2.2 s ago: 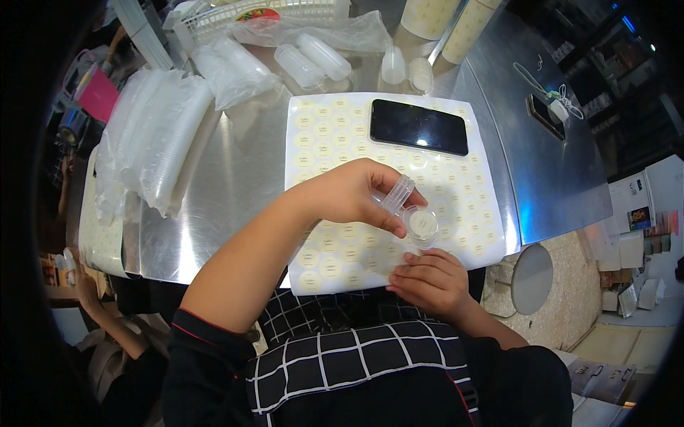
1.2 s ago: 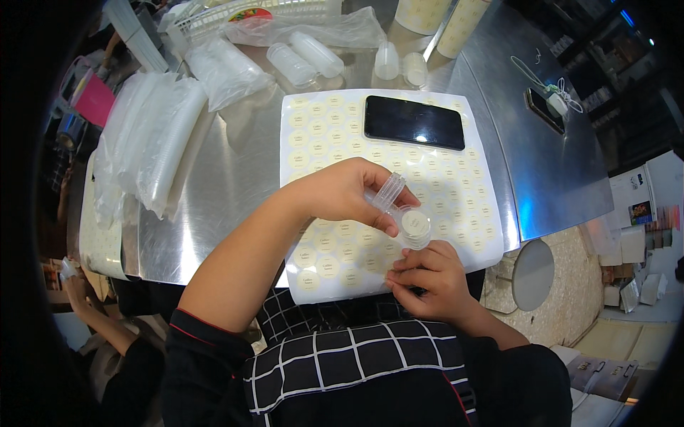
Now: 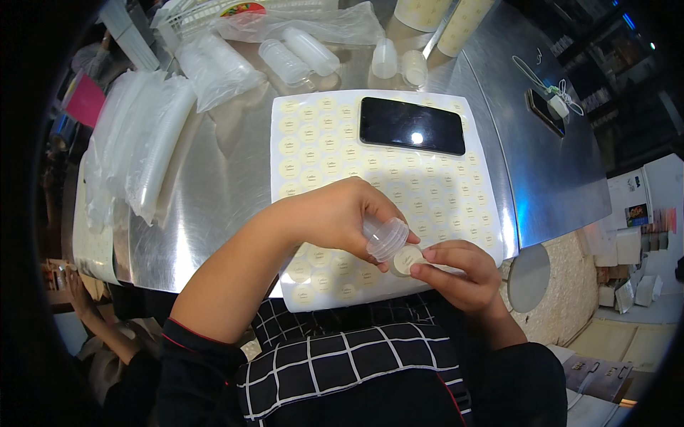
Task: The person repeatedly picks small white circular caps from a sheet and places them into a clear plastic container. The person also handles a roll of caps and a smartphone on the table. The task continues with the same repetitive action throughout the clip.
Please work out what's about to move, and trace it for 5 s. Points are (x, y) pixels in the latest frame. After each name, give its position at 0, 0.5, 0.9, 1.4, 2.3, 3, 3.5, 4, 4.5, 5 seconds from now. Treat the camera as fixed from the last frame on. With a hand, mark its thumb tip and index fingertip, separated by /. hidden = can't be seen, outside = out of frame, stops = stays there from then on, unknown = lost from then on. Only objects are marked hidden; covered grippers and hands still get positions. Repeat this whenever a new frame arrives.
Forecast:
stack of small clear plastic cups with hinged lids: (389, 243) (388, 235) (395, 217) (399, 210) (402, 213) (399, 211) (390, 238) (390, 243) (391, 232) (399, 218)
round cream sticker: (408, 260) (404, 253) (408, 228) (413, 226) (415, 227) (412, 228) hidden hidden hidden hidden
round cream sticker: hidden hidden hidden hidden hidden (353, 290) (410, 270) (406, 262) (404, 250) (410, 228)
left hand: (381, 276)/(403, 244) (375, 267)/(399, 235) (380, 258)/(407, 223) (393, 247)/(416, 211) (394, 248)/(417, 213) (392, 251)/(417, 213) (375, 276)/(408, 240) (375, 276)/(406, 247) (374, 268)/(404, 236) (384, 247)/(414, 213)
right hand: (417, 278)/(414, 269) (398, 308)/(383, 264) (404, 274)/(410, 243) (351, 301)/(350, 289) (354, 294)/(352, 289) (360, 302)/(362, 296) (418, 286)/(415, 278) (411, 279)/(411, 270) (405, 313)/(394, 276) (403, 260)/(413, 232)

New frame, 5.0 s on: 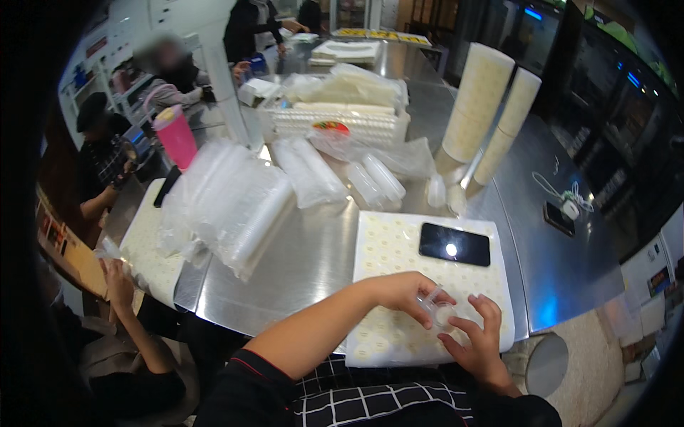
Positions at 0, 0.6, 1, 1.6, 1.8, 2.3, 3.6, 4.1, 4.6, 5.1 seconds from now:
stack of small clear plastic cups with hinged lids: (438, 309) (438, 292) (443, 296) (436, 298) (438, 296) (439, 296) (429, 322) (430, 321) (429, 313) (428, 311)
round cream sticker: (446, 316) (450, 293) (454, 294) (449, 297) (448, 299) (451, 298) hidden hidden hidden hidden
round cream sticker: hidden hidden hidden hidden (371, 354) hidden (442, 331) (439, 330) (439, 325) (435, 317)
left hand: (426, 328)/(449, 306) (439, 307)/(453, 286) (439, 306)/(451, 287) (435, 307)/(451, 289) (437, 310)/(450, 292) (437, 309)/(453, 289) (419, 340)/(443, 321) (419, 340)/(441, 322) (419, 333)/(436, 316) (419, 335)/(440, 310)
right hand: (439, 338)/(449, 317) (362, 362)/(362, 350) (367, 357)/(367, 353) (365, 351)/(365, 349) (360, 358)/(364, 353) (362, 357)/(366, 350) (446, 342)/(445, 334) (446, 338)/(440, 327) (433, 348)/(437, 313) (472, 341)/(472, 326)

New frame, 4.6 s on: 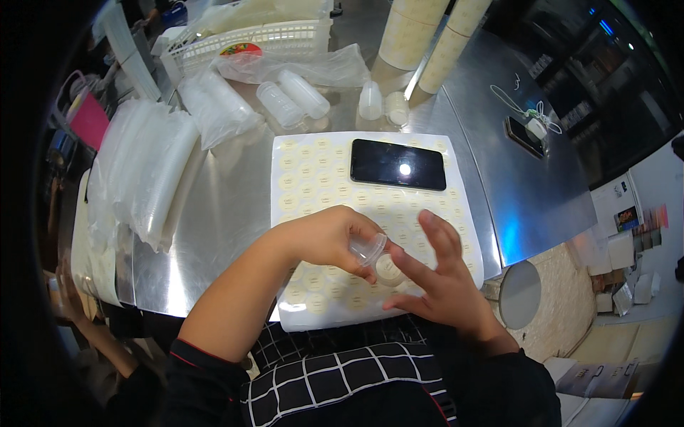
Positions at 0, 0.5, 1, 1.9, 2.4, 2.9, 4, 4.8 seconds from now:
stack of small clear plastic cups with hinged lids: (376, 255) (374, 254) (365, 257) (370, 256) (372, 257) (373, 266) (381, 286) (374, 278)
round cream sticker: (390, 269) (383, 260) (373, 263) (382, 265) (384, 266) (385, 275) hidden hidden
left hand: (366, 282)/(385, 257) (366, 286)/(389, 249) (356, 285)/(382, 254) (362, 287)/(388, 257) (364, 289)/(391, 257) (367, 299)/(395, 265) (368, 317)/(402, 286) (363, 308)/(390, 275)
right hand: (385, 302)/(381, 260) (436, 284)/(432, 266) (447, 296)/(454, 287) (454, 291)/(457, 287) (451, 297)/(457, 290) (455, 296)/(456, 285) (412, 316)/(401, 301) (384, 316)/(383, 280)

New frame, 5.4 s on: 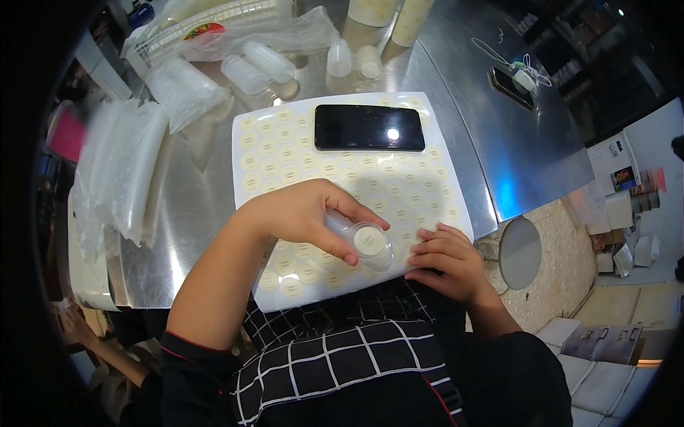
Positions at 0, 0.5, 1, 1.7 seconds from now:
stack of small clear plastic cups with hinged lids: (358, 237) (368, 237) (384, 224) (379, 243)
round cream sticker: (369, 240) (377, 240) (390, 217) (388, 248)
left hand: (349, 272)/(378, 228) (358, 265)/(384, 228) (373, 243)/(398, 212) (367, 269)/(395, 232)
right hand: (412, 276)/(414, 262) (415, 275)/(419, 268) (428, 256)/(425, 249) (434, 265)/(435, 258)

